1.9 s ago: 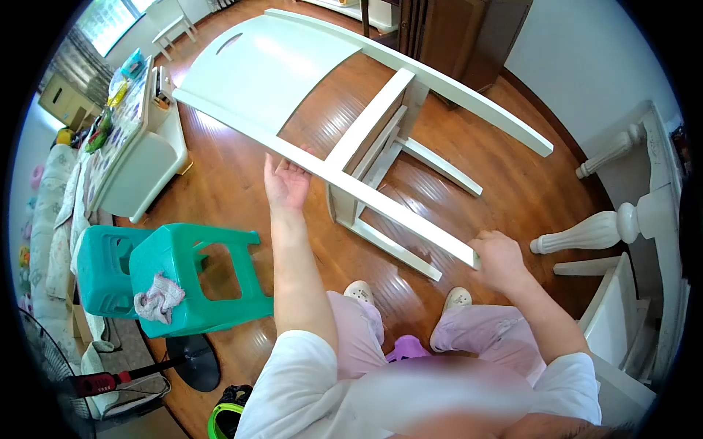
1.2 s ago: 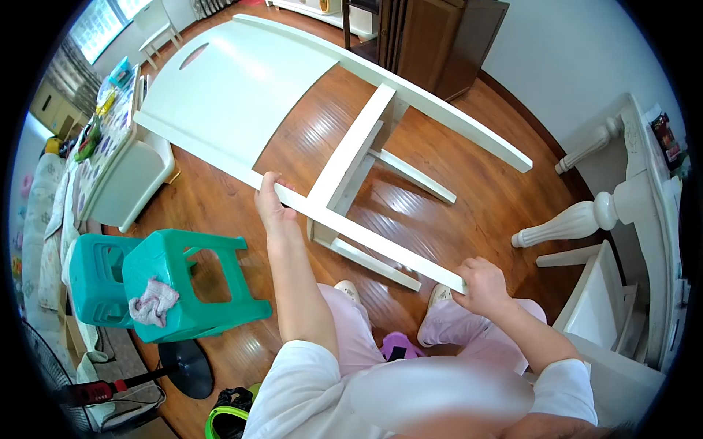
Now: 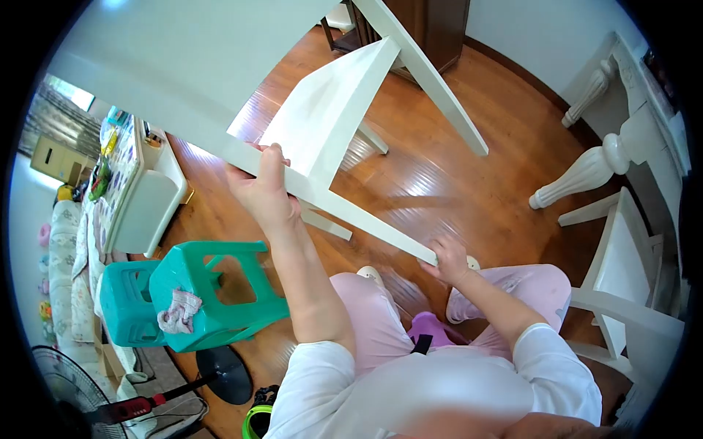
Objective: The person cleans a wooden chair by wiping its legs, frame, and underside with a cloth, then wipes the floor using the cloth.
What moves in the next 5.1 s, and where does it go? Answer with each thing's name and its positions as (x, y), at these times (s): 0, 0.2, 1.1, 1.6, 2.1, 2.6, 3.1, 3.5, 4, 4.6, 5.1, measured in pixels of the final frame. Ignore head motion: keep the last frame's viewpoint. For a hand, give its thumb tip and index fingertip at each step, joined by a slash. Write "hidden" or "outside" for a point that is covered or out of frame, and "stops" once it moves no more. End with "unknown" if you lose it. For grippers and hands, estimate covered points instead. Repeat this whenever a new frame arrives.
white wooden chair: (324, 121) (331, 108) (336, 112) (359, 129) (324, 130) (322, 121) (322, 114) (315, 113) (305, 119) (298, 120) (292, 115)
gray cloth with green trim: hidden hidden (386, 239) (491, 94) (427, 46) (409, 50) (395, 57) (382, 60) hidden hidden (439, 183)
left hand: (275, 145)/(258, 150) (292, 140)/(276, 142) (305, 143)/(300, 147) (323, 171)/(317, 175) (313, 159)/(308, 162) (298, 148)/(291, 147) (279, 136)/(273, 136) (277, 131)/(271, 130) (271, 128)/(264, 122) (265, 122)/(260, 116) (264, 123)/(259, 118)
right hand: (424, 259)/(425, 247) (412, 253)/(414, 241) (388, 251)/(389, 238) (560, 53)/(488, 45) outside outside/(384, 5) (355, 2)/(362, 7) (337, 13)/(346, 18) (343, 19)/(354, 22) (341, 67)/(342, 64) (438, 166)/(436, 168)

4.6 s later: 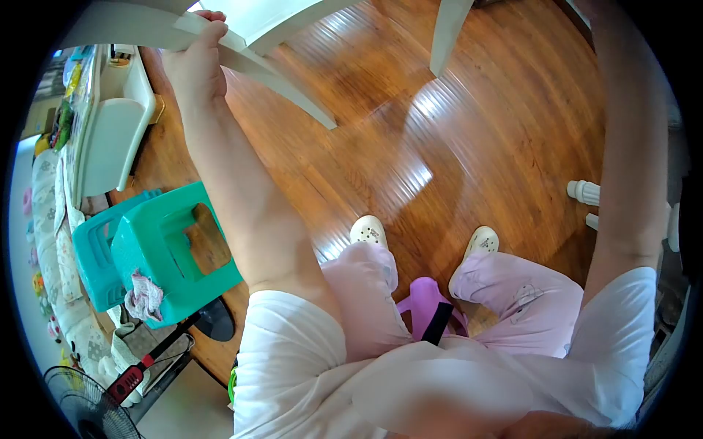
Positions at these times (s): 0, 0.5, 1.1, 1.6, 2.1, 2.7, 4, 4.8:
white wooden chair: (275, 16) outside outside outside outside outside outside (327, 13)
gray cloth with green trim: hidden (485, 138) (419, 150) (536, 172) (566, 222) (487, 192) (450, 161) (398, 136)
left hand: (221, 25)/(212, 15) (217, 27)/(208, 19) (185, 42)/(179, 34) (172, 43)/(172, 35) (175, 40)/(176, 32) (179, 39)/(179, 32) (192, 34)/(188, 26) (196, 30)/(192, 21)

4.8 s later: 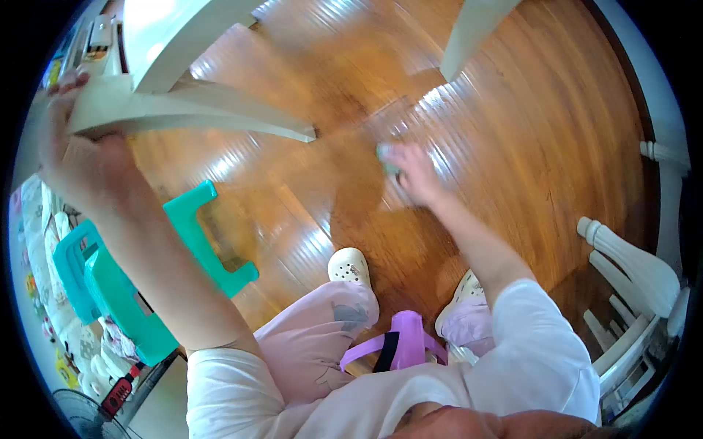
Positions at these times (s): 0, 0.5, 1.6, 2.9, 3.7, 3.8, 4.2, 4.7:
white wooden chair: (181, 44) (180, 67) outside stops
gray cloth with green trim: (390, 159) (334, 109) (310, 294) (279, 249) (303, 241) (283, 255) (221, 383) (368, 295)
left hand: (70, 97)/(68, 81) (74, 99)/(68, 88) (319, 301)/(307, 261) (300, 254)/(282, 236) (307, 253)/(288, 216) (281, 265)/(266, 228) (216, 407)/(186, 359) (361, 295)/(356, 278)
right hand: (404, 171)/(388, 157) (340, 127)/(323, 110) (322, 304)/(314, 274) (482, 372)/(488, 355) (504, 409)/(515, 389) (511, 419)/(524, 400) (511, 419)/(523, 402) outside/(514, 424)

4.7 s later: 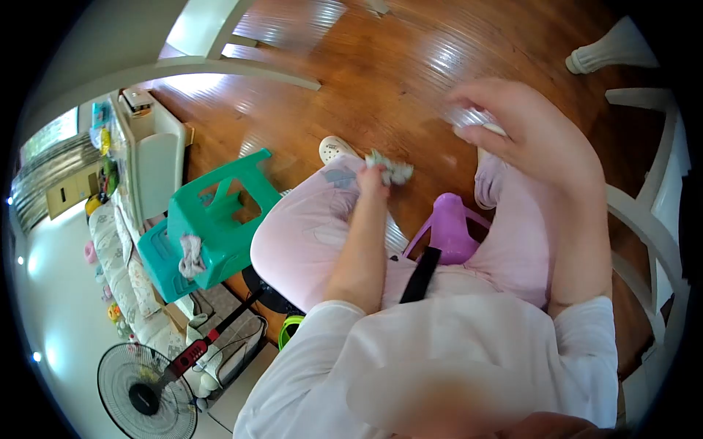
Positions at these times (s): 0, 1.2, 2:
gray cloth with green trim: (389, 169) (423, 99) (392, 80)
left hand: (381, 167)/(374, 158) (431, 114)/(434, 98) (404, 83)/(394, 78)
right hand: (471, 136)/(463, 104) (481, 109)/(469, 72) (473, 114)/(456, 78)

